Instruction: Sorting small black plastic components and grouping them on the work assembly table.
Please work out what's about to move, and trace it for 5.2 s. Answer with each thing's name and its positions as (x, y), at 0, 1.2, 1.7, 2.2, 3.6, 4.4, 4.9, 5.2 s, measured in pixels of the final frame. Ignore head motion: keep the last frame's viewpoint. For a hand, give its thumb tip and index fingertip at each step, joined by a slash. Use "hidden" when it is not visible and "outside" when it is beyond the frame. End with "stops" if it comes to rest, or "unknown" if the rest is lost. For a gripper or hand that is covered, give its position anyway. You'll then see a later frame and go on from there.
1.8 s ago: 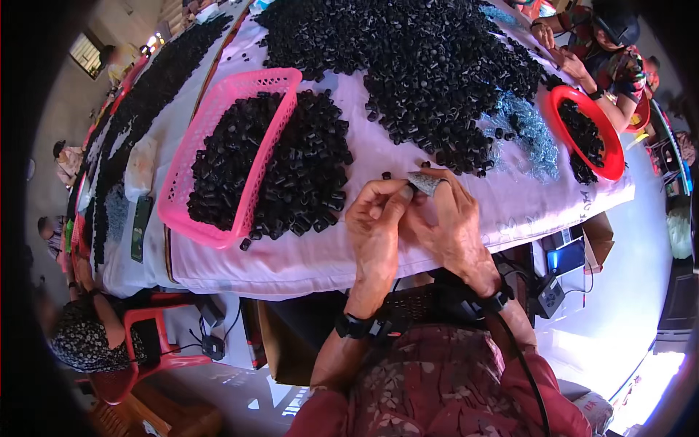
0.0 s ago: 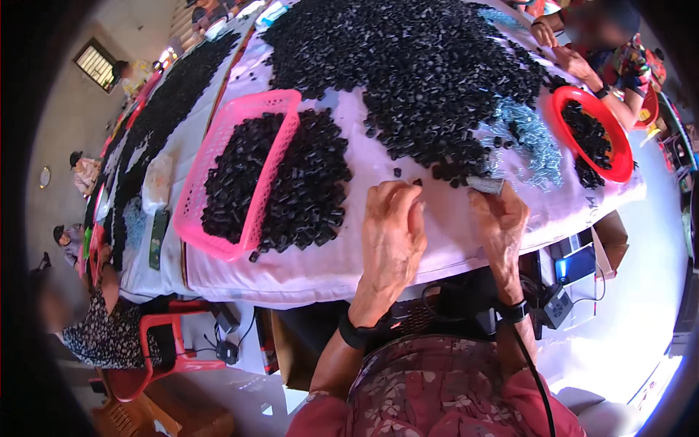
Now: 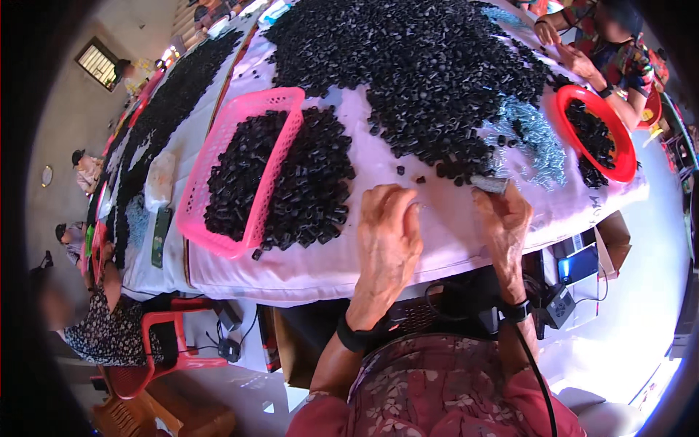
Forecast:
small black plastic cap: hidden (406, 214) (420, 215) (424, 217) (401, 203) (397, 200) (421, 210) (422, 214)
small black plastic insert: (421, 179) (421, 179) (421, 179) (421, 179) hidden (424, 195) (425, 205) hidden
left hand: (407, 208)/(410, 193) (408, 224)/(406, 202) (419, 228)/(416, 207) (421, 228)/(419, 211) (398, 212)/(399, 197) (393, 210)/(393, 193) (416, 218)/(417, 204) (417, 221)/(419, 209)
right hand: (480, 194)/(482, 190) (445, 210)/(448, 203) (445, 212)/(436, 197) (444, 212)/(437, 202) (429, 192)/(431, 184) (435, 202)/(430, 188) (438, 209)/(433, 191) (436, 213)/(432, 199)

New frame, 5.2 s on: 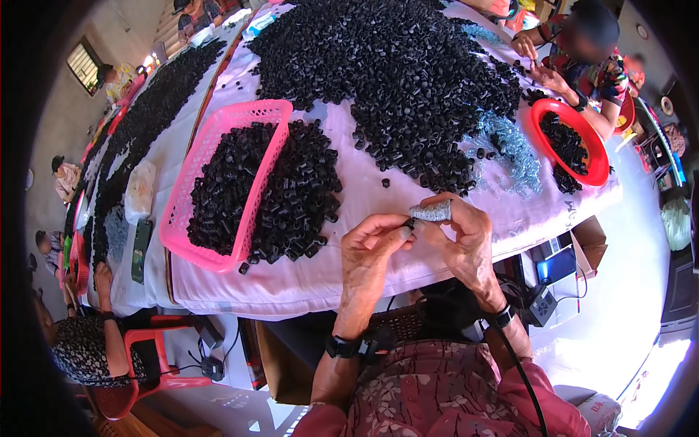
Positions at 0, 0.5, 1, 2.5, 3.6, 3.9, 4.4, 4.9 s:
small black plastic cap: (410, 224) (408, 223) (401, 223) (394, 221) (390, 225) (399, 225) (405, 225) (402, 217)
left hand: (404, 231)/(406, 220) (403, 230)/(404, 218) (396, 227)/(397, 217) (387, 224)/(390, 215) (384, 225)/(386, 219) (391, 230)/(392, 221) (400, 227)/(401, 224) (396, 221)/(401, 217)
right hand: (423, 223)/(420, 210) (419, 223)/(416, 210) (410, 240)/(415, 216) (402, 237)/(408, 215) (394, 240)/(407, 229) (402, 240)/(415, 229) (409, 239)/(418, 226) (405, 231)/(415, 214)

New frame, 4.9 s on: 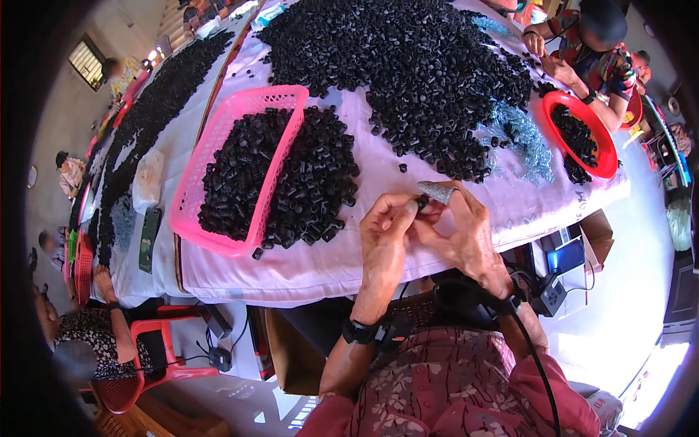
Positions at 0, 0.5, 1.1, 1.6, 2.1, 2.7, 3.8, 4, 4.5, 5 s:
small black plastic cap: hidden hidden hidden (352, 197) (437, 200) (445, 202) (396, 190) (397, 192) (401, 194) (413, 198)
small black plastic insert: (403, 167) (403, 167) (403, 167) (403, 167) (403, 167) (403, 167) (403, 167) (403, 167) (410, 178) (419, 190)
left hand: (416, 205)/(420, 201) (309, 192)/(297, 181) (343, 211)/(352, 197) (343, 208)/(352, 193) (432, 206)/(435, 189) (437, 207)/(440, 196) (394, 200)/(397, 185) (392, 200)/(395, 186) (395, 201)/(398, 185) (406, 204)/(409, 194)
right hand: (425, 216)/(435, 199) (467, 198)/(468, 195) (492, 198)/(489, 191) (520, 190)/(521, 182) (515, 190)/(525, 193) (467, 205)/(464, 184) (448, 181)/(448, 177) (418, 165)/(425, 164) (419, 183)/(426, 176) (429, 193)/(424, 182)

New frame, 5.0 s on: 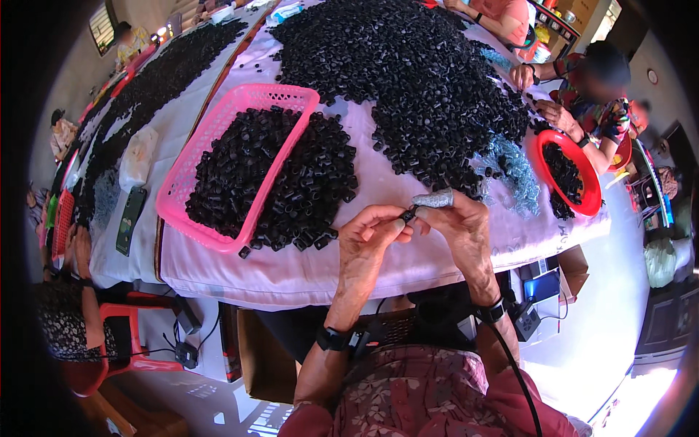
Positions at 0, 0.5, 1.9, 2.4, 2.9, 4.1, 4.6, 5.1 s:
small black plastic cap: hidden hidden hidden hidden hidden (377, 212) (408, 214) (416, 218)
left hand: (399, 222)/(403, 212) (403, 226)/(403, 214) (402, 225)/(404, 220) (398, 222)/(397, 221) (388, 225)/(384, 215) (364, 222)/(374, 205) (406, 219)/(407, 204) (412, 226)/(414, 211)
right hand: (423, 214)/(419, 202) (418, 219)/(415, 207) (408, 236)/(424, 227) (397, 240)/(413, 229) (437, 228)/(435, 219) (516, 219)/(513, 213) (494, 217)/(501, 220) (463, 228)/(463, 207)

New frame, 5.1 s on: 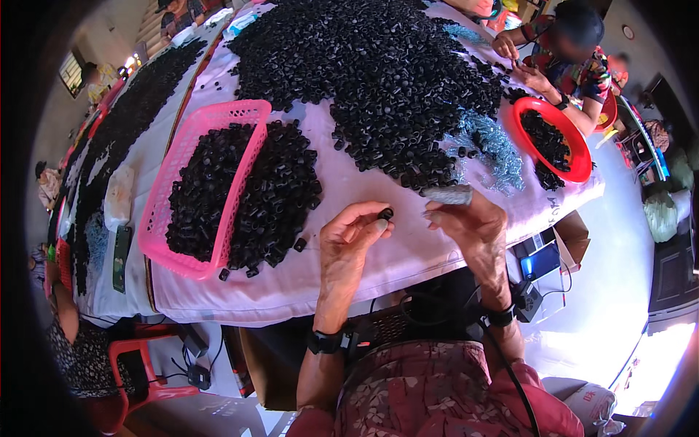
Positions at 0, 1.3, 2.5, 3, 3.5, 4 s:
right hand: (437, 218)/(434, 195) (395, 232)/(386, 209) (455, 208)/(461, 207) (407, 217)/(404, 202) (406, 217)/(406, 204) (403, 220)/(401, 208)

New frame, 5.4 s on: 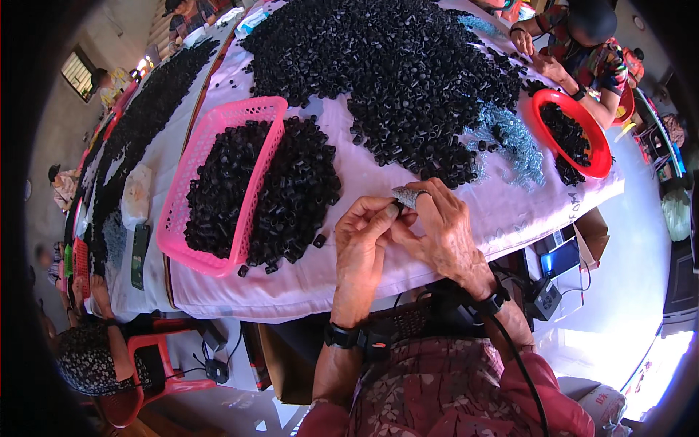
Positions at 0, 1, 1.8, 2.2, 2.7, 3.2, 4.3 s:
small black plastic cap: hidden hidden (317, 239) (322, 237) (410, 206) (405, 212) (418, 206)
left hand: (391, 208)/(393, 203) (398, 223)/(389, 212) (316, 244)/(317, 234) (321, 242)/(323, 229) (401, 209)/(403, 196) (395, 216)/(399, 202) (408, 213)/(412, 202)
right hand: (405, 219)/(412, 202) (475, 198)/(475, 200) (482, 198)/(478, 191) (462, 198)/(462, 190) (449, 203)/(447, 188) (487, 189)/(493, 191) (472, 205)/(474, 195)

